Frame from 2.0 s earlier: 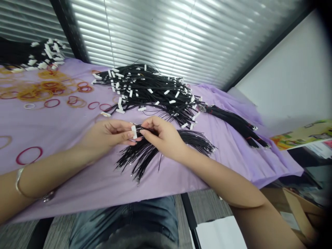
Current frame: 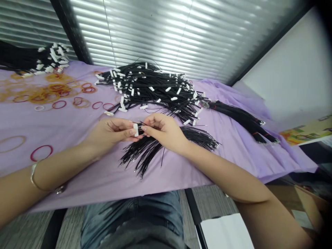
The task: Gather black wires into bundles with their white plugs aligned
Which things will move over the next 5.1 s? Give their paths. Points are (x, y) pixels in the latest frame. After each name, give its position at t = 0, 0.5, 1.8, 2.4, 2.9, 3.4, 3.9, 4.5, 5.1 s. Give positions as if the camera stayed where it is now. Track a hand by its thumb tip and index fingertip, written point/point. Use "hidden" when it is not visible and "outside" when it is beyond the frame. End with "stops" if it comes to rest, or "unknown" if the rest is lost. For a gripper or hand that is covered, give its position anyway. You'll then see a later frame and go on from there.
black wire bundle with white plug: (139, 129) (140, 131) (139, 128) (131, 110) (135, 129) (138, 131) (137, 132) stops
left hand: (141, 134)/(138, 132) (141, 135)/(139, 132) (138, 130)/(141, 126) (123, 113)/(121, 98) (132, 129)/(133, 128) (136, 133)/(134, 131) (135, 133)/(135, 131) (134, 132)/(136, 130) (133, 135)/(137, 132)
right hand: (140, 128)/(144, 127) (141, 130)/(143, 134) (145, 125)/(146, 128) (170, 95)/(161, 103) (144, 130)/(138, 121) (149, 132)/(151, 136) (147, 133)/(145, 134) stops

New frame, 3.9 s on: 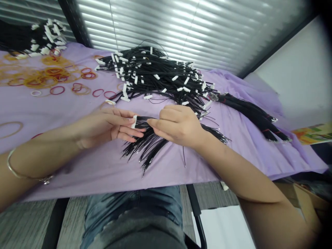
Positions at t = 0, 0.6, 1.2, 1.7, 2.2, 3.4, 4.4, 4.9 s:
right hand: (153, 124)/(150, 125) (153, 124)/(149, 123) (152, 124)/(151, 124) (146, 129)/(147, 128) (141, 132)/(142, 129) (156, 118)/(153, 121) stops

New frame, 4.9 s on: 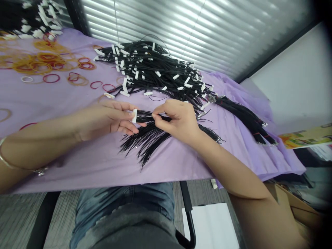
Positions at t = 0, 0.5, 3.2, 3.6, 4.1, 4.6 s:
left hand: (137, 118)/(142, 115) (136, 119)/(142, 114) (134, 115)/(136, 112) (134, 114)/(134, 110) (135, 114)/(134, 109) (134, 118)/(137, 114)
right hand: (156, 115)/(154, 118) (155, 117)/(152, 119) (139, 145)/(140, 146) (149, 137)/(144, 135) (149, 134)/(148, 135) (154, 120)/(153, 122)

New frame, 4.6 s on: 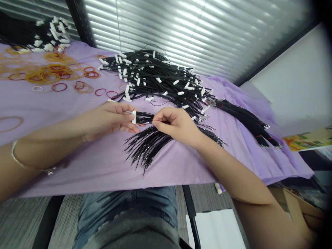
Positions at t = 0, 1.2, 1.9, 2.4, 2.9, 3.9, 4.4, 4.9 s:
black wire bundle with white plug: (143, 118) (144, 122) (145, 126) stops
left hand: (136, 123)/(139, 119) (141, 122)/(141, 121) (141, 125)/(141, 122) (143, 125)/(141, 123) (145, 129)/(143, 123) (144, 130)/(142, 124) unknown
right hand: (155, 125)/(155, 127) (155, 125)/(155, 129) (155, 128)/(155, 132) (154, 127)/(153, 131) (150, 126)/(152, 132) (149, 126)/(150, 131) (148, 126)/(146, 127) (153, 125)/(147, 122)

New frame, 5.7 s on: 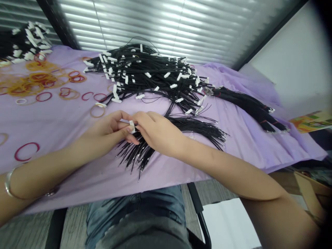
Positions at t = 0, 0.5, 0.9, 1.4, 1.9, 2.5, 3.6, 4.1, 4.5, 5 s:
black wire bundle with white plug: (134, 127) (136, 125) (134, 124) (135, 124) (137, 126) (135, 127) (132, 115) (132, 116) stops
left hand: (137, 129)/(135, 124) (134, 127)/(132, 122) (135, 127)/(131, 123) (135, 126)/(133, 120) (139, 129)/(134, 123) (133, 133)/(133, 123) (126, 118)/(124, 115) unknown
right hand: (141, 126)/(132, 125) (142, 123)/(143, 128) (138, 121)/(140, 129) (141, 122)/(140, 127) (147, 120)/(144, 124) (141, 124)/(143, 126) (147, 139)/(147, 143) (149, 144)/(148, 149) (149, 147)/(147, 149) (146, 143)/(149, 145)

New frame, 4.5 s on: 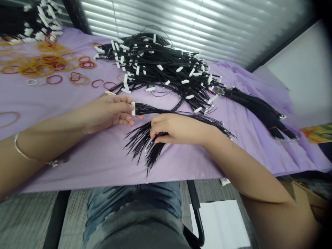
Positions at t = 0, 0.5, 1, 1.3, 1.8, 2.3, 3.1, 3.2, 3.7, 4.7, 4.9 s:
black wire bundle with white plug: (142, 109) (143, 110) (143, 110) (147, 114) (149, 118) (149, 119) stops
left hand: (138, 110)/(135, 109) (139, 115)/(134, 111) (139, 114)/(136, 108) (141, 119)/(142, 113) (142, 120)/(143, 120) (142, 122)/(143, 121) (141, 125)/(143, 120) (141, 124)/(144, 121) (142, 125)/(143, 122) (146, 124)/(143, 121) (146, 125)/(142, 121)
right hand: (156, 140)/(154, 142) (154, 136)/(156, 139) (154, 117)/(154, 119) (160, 115)/(165, 108) (163, 116)/(168, 110) (160, 117)/(168, 110) (155, 120)/(162, 116) (155, 121)/(163, 117) (155, 119)/(160, 117) (153, 117)/(159, 124) (155, 118)/(157, 124)

